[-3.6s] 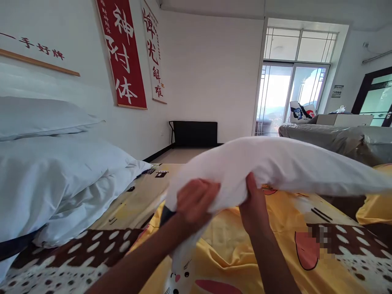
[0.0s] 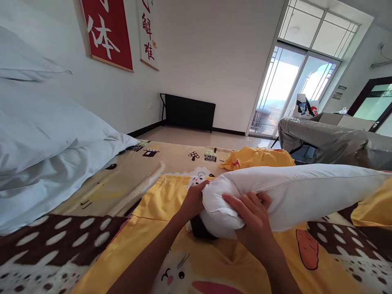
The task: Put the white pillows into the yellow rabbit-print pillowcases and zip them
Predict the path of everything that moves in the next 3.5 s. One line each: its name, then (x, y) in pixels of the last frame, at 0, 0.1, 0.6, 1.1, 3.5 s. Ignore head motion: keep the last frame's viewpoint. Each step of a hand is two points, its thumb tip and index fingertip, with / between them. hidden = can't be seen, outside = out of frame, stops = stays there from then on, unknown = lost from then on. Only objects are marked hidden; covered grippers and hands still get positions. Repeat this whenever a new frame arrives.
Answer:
white pillow: (285, 194) (282, 193) (277, 191) (261, 181) (280, 214)
yellow rabbit-print pillowcase: (214, 255) (214, 255) (214, 253) (206, 255) (206, 253)
left hand: (214, 195)/(219, 185) (210, 192)/(213, 186) (201, 196)/(204, 192) (200, 198)/(199, 196) (208, 228)/(207, 182)
right hand: (240, 209)/(225, 197) (232, 209)/(217, 197) (222, 206)/(211, 196) (211, 200)/(203, 194) unknown

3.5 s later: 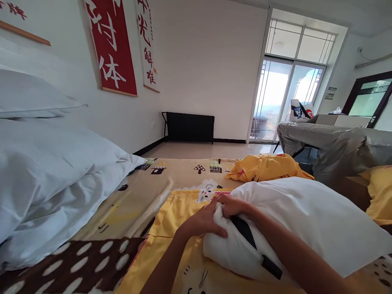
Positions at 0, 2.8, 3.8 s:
white pillow: (294, 219) (268, 186) (282, 209)
left hand: (226, 238)/(219, 193) (207, 204)/(211, 204) (224, 212)/(224, 214)

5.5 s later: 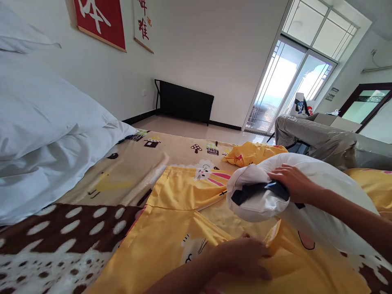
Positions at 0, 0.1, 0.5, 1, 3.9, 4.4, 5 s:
white pillow: (309, 189) (304, 193) (299, 203) (304, 209) (321, 228) (307, 229) (296, 222)
yellow rabbit-print pillowcase: (214, 233) (214, 232) (220, 242) (206, 245) hidden (196, 246) (188, 232)
left hand: (272, 284)/(271, 270) (270, 286)/(270, 275) (225, 226)/(227, 238) (216, 202)/(216, 199) unknown
right hand: (274, 193)/(269, 187) (266, 197)/(260, 192) (253, 205)/(249, 200) (253, 217)/(247, 211) (248, 198)/(240, 184) (235, 222)/(223, 205) (250, 189)/(248, 177)

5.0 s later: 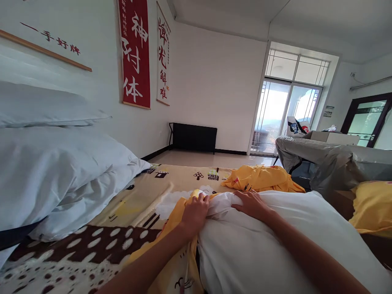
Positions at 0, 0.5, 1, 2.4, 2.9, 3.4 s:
white pillow: (285, 241) (300, 239) (299, 248) (289, 222) (281, 226) (281, 226)
yellow rabbit-print pillowcase: (178, 241) (186, 216) (193, 219) (213, 210) (214, 210) (206, 210)
left hand: (200, 207)/(207, 201) (219, 185)/(225, 178) (228, 209)/(233, 205) (235, 202)/(241, 199) (169, 192)/(170, 196) unknown
right hand: (232, 206)/(233, 196) (228, 233)/(222, 210) (236, 200)/(232, 197) (233, 209)/(227, 203) (233, 231)/(228, 225) (216, 243)/(212, 233)

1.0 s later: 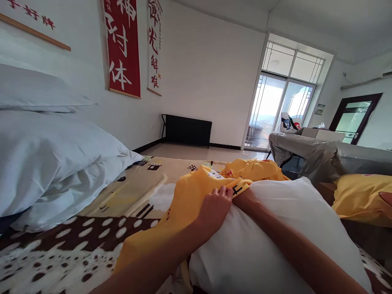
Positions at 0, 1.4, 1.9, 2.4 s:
white pillow: (285, 233) (277, 211) (270, 215) (270, 215)
yellow rabbit-print pillowcase: (187, 208) (207, 201) (208, 200) (200, 200)
left hand: (222, 199)/(227, 195) (228, 193)/(234, 190) (163, 184)/(163, 188) unknown
right hand: (229, 191)/(226, 189) (226, 200)/(220, 194) (226, 219)/(221, 214) (209, 230)/(206, 221)

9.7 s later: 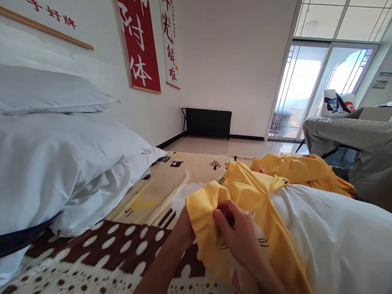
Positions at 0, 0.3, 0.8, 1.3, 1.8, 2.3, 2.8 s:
yellow rabbit-print pillowcase: (245, 216) (251, 220) (253, 223) (252, 222) stops
right hand: (221, 209)/(221, 218) (219, 204)/(221, 214) (224, 198)/(224, 207) (226, 197)/(226, 205) (220, 201)/(219, 209) (219, 203)/(221, 211) (215, 205)/(218, 213)

